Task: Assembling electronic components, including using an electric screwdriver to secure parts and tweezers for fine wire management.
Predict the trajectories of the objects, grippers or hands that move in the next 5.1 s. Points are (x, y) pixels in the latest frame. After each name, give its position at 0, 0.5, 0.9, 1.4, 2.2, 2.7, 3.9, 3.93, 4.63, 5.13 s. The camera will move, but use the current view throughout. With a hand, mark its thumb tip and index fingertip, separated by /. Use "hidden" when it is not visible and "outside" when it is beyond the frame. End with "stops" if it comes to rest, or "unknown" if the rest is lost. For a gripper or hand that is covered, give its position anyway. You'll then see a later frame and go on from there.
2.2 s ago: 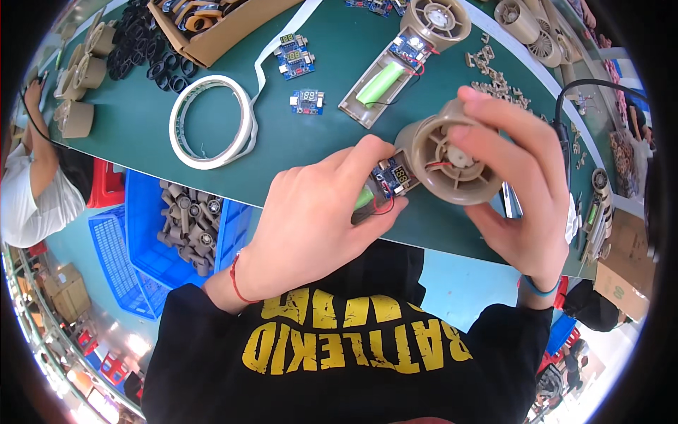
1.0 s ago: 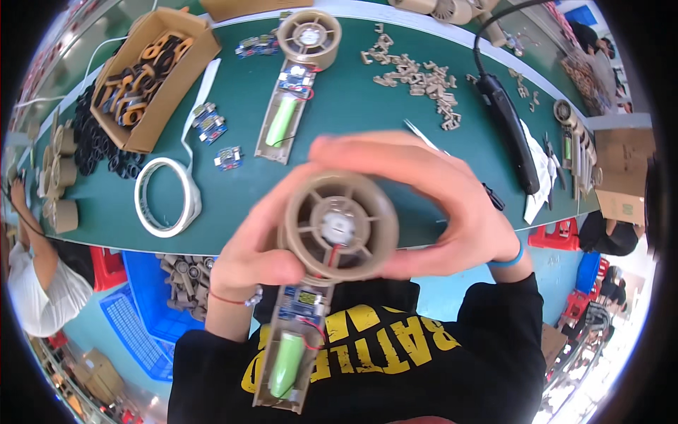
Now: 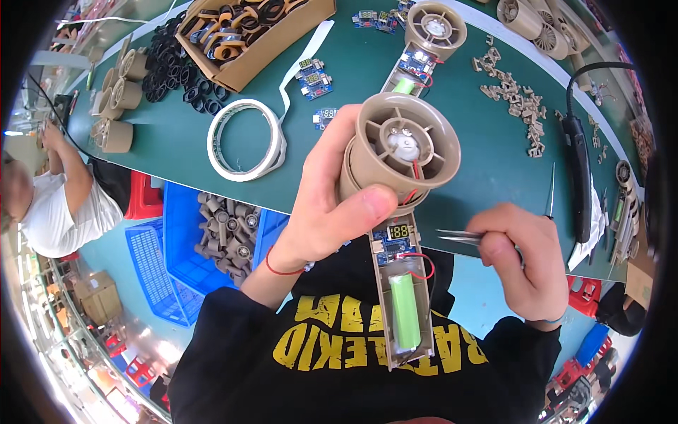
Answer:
beige handheld fan with open handle and green battery: (399, 195) (417, 200) (412, 176) (439, 206) (402, 213) (348, 225) (402, 234) (403, 236) (410, 243) (419, 217)
metal tweezers: (468, 236) (440, 235) (431, 227) hidden hidden hidden hidden hidden hidden hidden
left hand: (393, 200)/(396, 115) (428, 232)/(417, 125) (426, 195)/(418, 120) (443, 199)/(436, 135) (413, 226)/(420, 145) (368, 235)/(339, 147) (430, 277)/(434, 210) (430, 272)/(431, 214) (443, 269)/(419, 233) (464, 243)/(442, 206)
right hand: (489, 234)/(481, 229) (459, 230)/(445, 223) (450, 219)/(444, 232) (455, 229)/(464, 245) (417, 266)/(438, 266) (395, 252)/(412, 254) (423, 277)/(437, 282) (423, 278)/(437, 283) (431, 275)/(441, 284) (463, 250)/(463, 230)

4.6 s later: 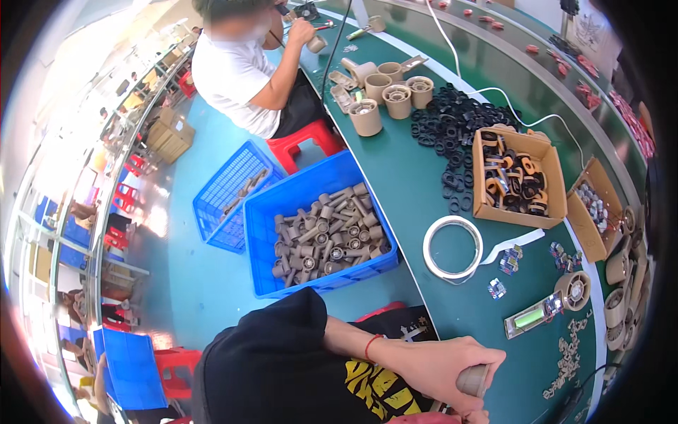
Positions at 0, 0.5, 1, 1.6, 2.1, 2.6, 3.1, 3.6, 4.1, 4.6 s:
beige handheld fan with open handle and green battery: (472, 383) (488, 374) (485, 400) (478, 378) (473, 370) (487, 384) (486, 383) (483, 391) (476, 388) (474, 386)
metal tweezers: hidden hidden hidden (482, 398) (467, 400) (502, 400) (507, 399) (486, 409) (466, 417) (451, 421)
left hand: (474, 406)/(480, 381) (496, 400)/(501, 378) (473, 408)/(513, 394) (464, 375)/(507, 366) (450, 384)/(505, 358) (474, 397)/(547, 341) (475, 392)/(539, 333) (475, 390)/(518, 369) (460, 381)/(514, 378) (453, 385)/(514, 379)
right hand: (450, 408)/(446, 418) (459, 413)/(469, 403) (487, 407)/(484, 413) (474, 396)/(482, 398) (467, 388)/(477, 396) (459, 403)/(516, 359) (458, 401)/(512, 358) (457, 412)/(496, 402) (469, 408)/(480, 408) (462, 408)/(475, 411)

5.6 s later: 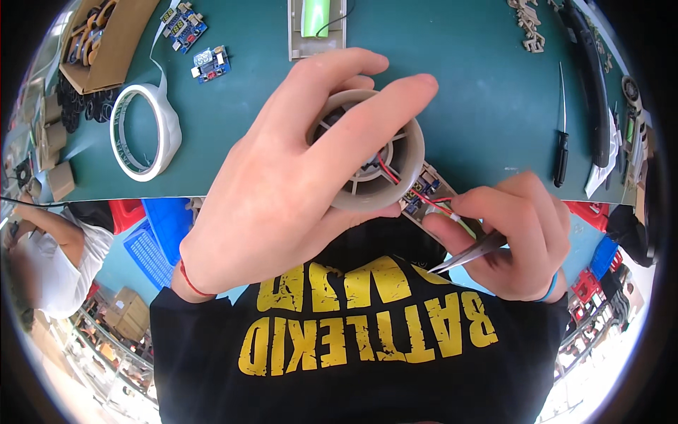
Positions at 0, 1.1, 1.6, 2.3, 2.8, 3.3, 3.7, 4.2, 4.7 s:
beige handheld fan with open handle and green battery: (394, 178) (395, 162) (400, 155) (405, 198) (420, 191) (419, 182) (428, 156) (417, 178) (413, 178)
metal tweezers: (472, 252) (481, 270) (492, 253) (493, 266) (503, 250) (502, 186) (494, 130) (473, 63) (469, 71)
left hand: (379, 204)/(420, 92) (395, 221)/(418, 137) (381, 223)/(418, 140) (363, 232)/(405, 136) (368, 213)/(413, 125) (388, 179)/(394, 105) (421, 160)/(412, 118) (387, 172)/(376, 94) (412, 204)/(384, 91)
right hand: (434, 218)/(466, 200) (466, 210)/(489, 219) (468, 217)/(483, 207) (454, 214)/(494, 224) (456, 201)/(496, 209) (458, 185)/(485, 194) (508, 123)/(510, 88) (484, 77)/(481, 46) (529, 107)/(533, 78)

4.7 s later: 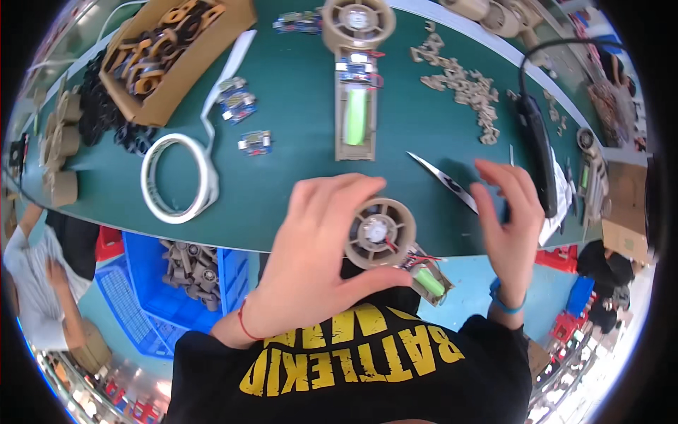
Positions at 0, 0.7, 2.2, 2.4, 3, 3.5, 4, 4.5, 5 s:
beige handheld fan with open handle and green battery: (394, 246) (377, 219) (372, 179) (386, 186) (386, 191) (378, 203) (371, 209) (374, 205) (367, 222)
left hand: (392, 264)/(380, 188) (388, 222)/(372, 163) (352, 96)/(380, 88) (339, 100)/(384, 100) (355, 148)/(369, 90) (367, 185)/(359, 100) (377, 205)/(357, 109) (390, 232)/(349, 110) (389, 311)/(327, 114)
right hand: (481, 189)/(485, 168) (414, 242)/(409, 233) (408, 225)/(411, 211) (427, 208)/(424, 192) (430, 205)/(426, 190) (396, 232)/(405, 212) (407, 268)/(412, 245) (396, 252)/(399, 229) (387, 256)/(394, 239)

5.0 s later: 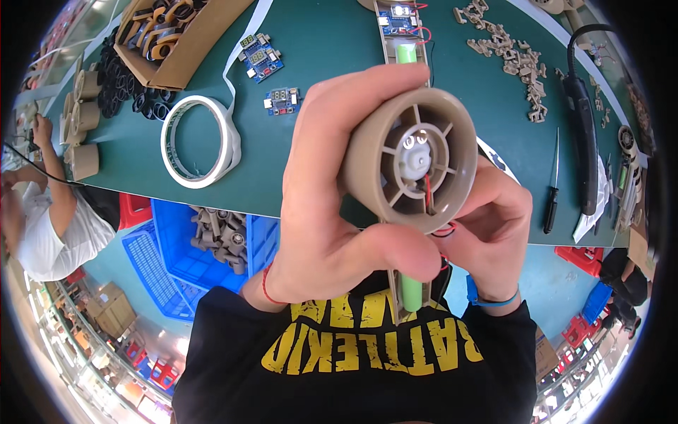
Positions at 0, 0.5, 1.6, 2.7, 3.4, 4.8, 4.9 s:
beige handheld fan with open handle and green battery: (415, 195) (431, 201) (421, 211) (404, 232) (428, 222) hidden hidden
left hand: (434, 311)/(367, 67) (456, 298)/(382, 74) (429, 316)/(378, 76) (368, 344)/(416, 155) (351, 350)/(418, 84) (360, 166)/(362, 128) (375, 164)/(386, 140)
right hand: (427, 233)/(438, 215) (435, 242)/(448, 223) (427, 238)/(435, 224) (423, 262)/(428, 215) (453, 192)/(372, 237) unknown

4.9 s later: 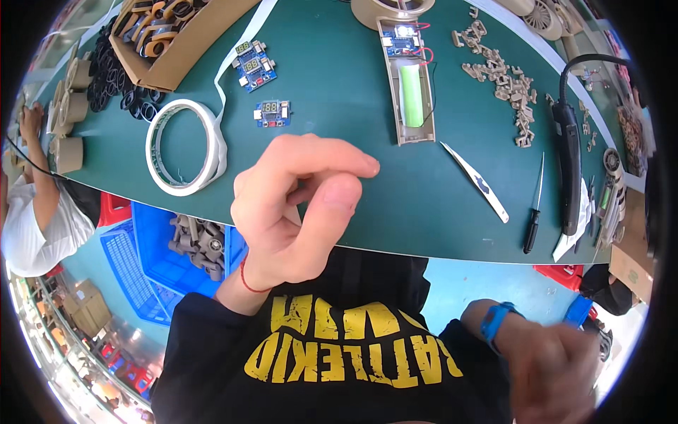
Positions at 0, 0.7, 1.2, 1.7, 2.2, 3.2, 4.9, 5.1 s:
beige handheld fan with open handle and green battery: (635, 242) (582, 378) outside hidden (621, 261) hidden hidden hidden
beige handheld fan with open handle and green battery: (404, 47) (404, 47) (404, 47) (404, 47) (404, 47) (404, 47) hidden (485, 163)
left hand: (347, 182)/(358, 158) (360, 171)/(370, 159) (345, 172)/(355, 165) (369, 172)/(381, 162) (353, 190)/(364, 185) (371, 211)/(393, 204) (400, 235)/(427, 232) (398, 231)/(402, 157)

